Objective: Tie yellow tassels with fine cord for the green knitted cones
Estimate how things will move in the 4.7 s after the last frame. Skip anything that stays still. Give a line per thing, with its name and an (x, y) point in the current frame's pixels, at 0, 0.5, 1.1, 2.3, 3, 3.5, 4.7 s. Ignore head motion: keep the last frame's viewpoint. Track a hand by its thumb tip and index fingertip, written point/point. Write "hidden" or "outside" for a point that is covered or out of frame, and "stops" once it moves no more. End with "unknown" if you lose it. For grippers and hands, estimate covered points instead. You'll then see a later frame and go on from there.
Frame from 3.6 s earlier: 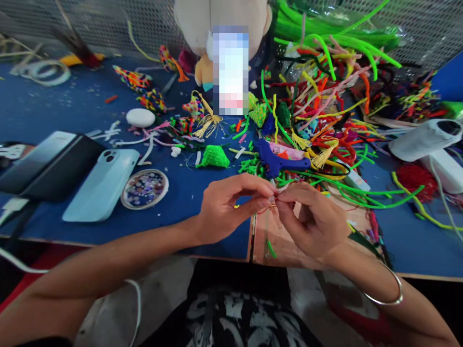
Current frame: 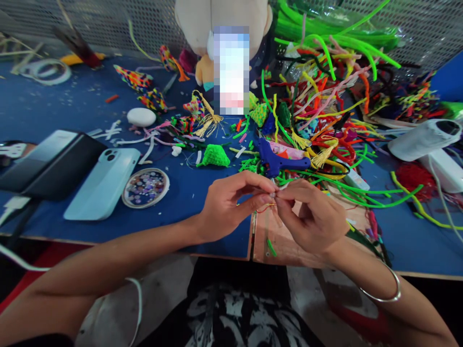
left hand: (274, 198)/(275, 194) (272, 199)/(276, 196) (272, 193)/(271, 189) (266, 190)/(268, 194) (268, 193)/(270, 197) (268, 195)/(270, 199) (267, 191)/(268, 190)
right hand: (279, 198)/(277, 202) (278, 199)/(277, 205) (270, 192)/(271, 189) (273, 193)/(271, 186) (277, 194)/(269, 199) (276, 195)/(271, 199) (273, 193)/(273, 190)

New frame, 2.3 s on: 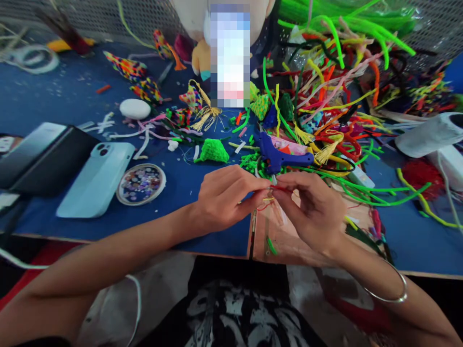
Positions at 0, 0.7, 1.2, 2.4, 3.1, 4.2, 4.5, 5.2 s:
left hand: (268, 188)/(270, 193) (270, 191)/(272, 196) (270, 194)/(272, 198) (269, 190)/(270, 189) (270, 192)/(271, 192) (270, 194)/(273, 193) (272, 196)/(275, 199) (273, 198)/(275, 199)
right hand: (275, 192)/(273, 184) (279, 193)/(271, 198) (278, 194)/(273, 198) (275, 192)/(275, 189) (279, 191)/(274, 199) (279, 190)/(276, 196) (274, 194)/(275, 196) (272, 205)/(278, 196)

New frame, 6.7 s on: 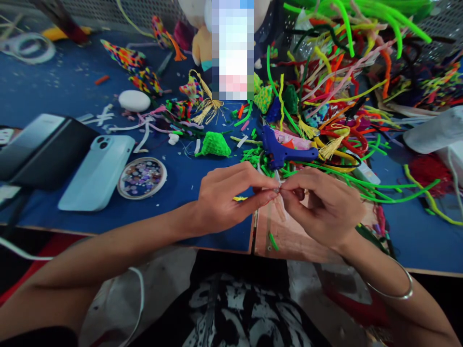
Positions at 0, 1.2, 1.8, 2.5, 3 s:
left hand: (276, 190)/(277, 189) (276, 185)/(276, 185) (276, 188)/(276, 190) (276, 182)/(275, 183) (173, 125)/(178, 132)
right hand: (284, 187)/(281, 196) (285, 185)/(280, 193) (288, 185)/(280, 198) (274, 182)/(279, 178) (276, 178)/(279, 177)

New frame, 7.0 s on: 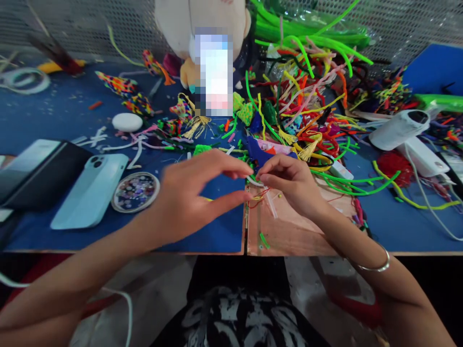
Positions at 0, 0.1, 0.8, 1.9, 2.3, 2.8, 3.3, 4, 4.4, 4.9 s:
fine red cord: (262, 191) (263, 190) (252, 188) stops
left hand: (249, 194)/(249, 178) (259, 188)/(261, 174) (251, 182)/(249, 180) (250, 187)/(250, 183) (249, 186)/(251, 185) (248, 185)/(251, 188) (246, 183)/(249, 185) (247, 184)/(251, 189) (248, 185)/(250, 189) (247, 183)/(248, 184)
right hand: (259, 178)/(263, 175) (259, 178)/(264, 174) (252, 188)/(254, 177) (254, 184)/(253, 184) (258, 184)/(254, 188) (259, 185)/(253, 192) (254, 184)/(251, 183) (260, 186)/(255, 192) (259, 187)/(255, 193) (256, 184)/(252, 188)

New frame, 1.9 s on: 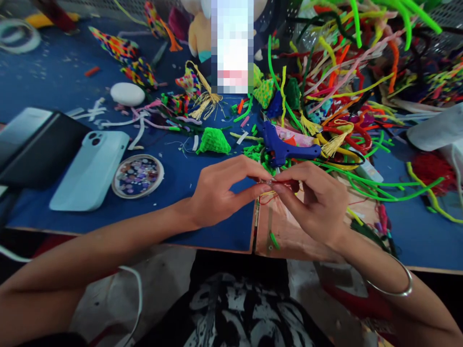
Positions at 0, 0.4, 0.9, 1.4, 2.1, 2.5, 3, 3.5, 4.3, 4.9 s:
right hand: (276, 183)/(275, 183) (279, 184)/(275, 188) (280, 184)/(273, 192) (274, 182)/(271, 182) (281, 185)/(275, 193) (279, 186)/(275, 193) (277, 182)/(273, 187) (279, 183)/(273, 192) (274, 182)/(270, 182) (278, 182)/(272, 188)

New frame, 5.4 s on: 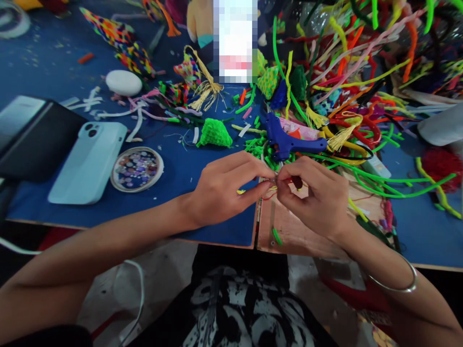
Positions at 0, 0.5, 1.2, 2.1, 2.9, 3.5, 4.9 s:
yellow tassel: (241, 192) (241, 192) (241, 192) (241, 192) (257, 203) (266, 200) (278, 191)
fine red cord: (274, 185) (273, 185) (274, 187) (274, 189) (281, 190) (275, 186) (264, 196)
left hand: (271, 178)/(274, 183) (270, 177)/(273, 181) (272, 179)/(275, 179) (262, 166)/(260, 173) (240, 118)/(231, 122) (275, 180)/(281, 176) (263, 188)/(258, 197)
right hand: (283, 178)/(280, 187) (278, 179)/(275, 181) (274, 178)/(271, 179) (277, 176)/(277, 182) (292, 171)/(293, 176) (273, 181)/(278, 187) (273, 193)/(273, 192)

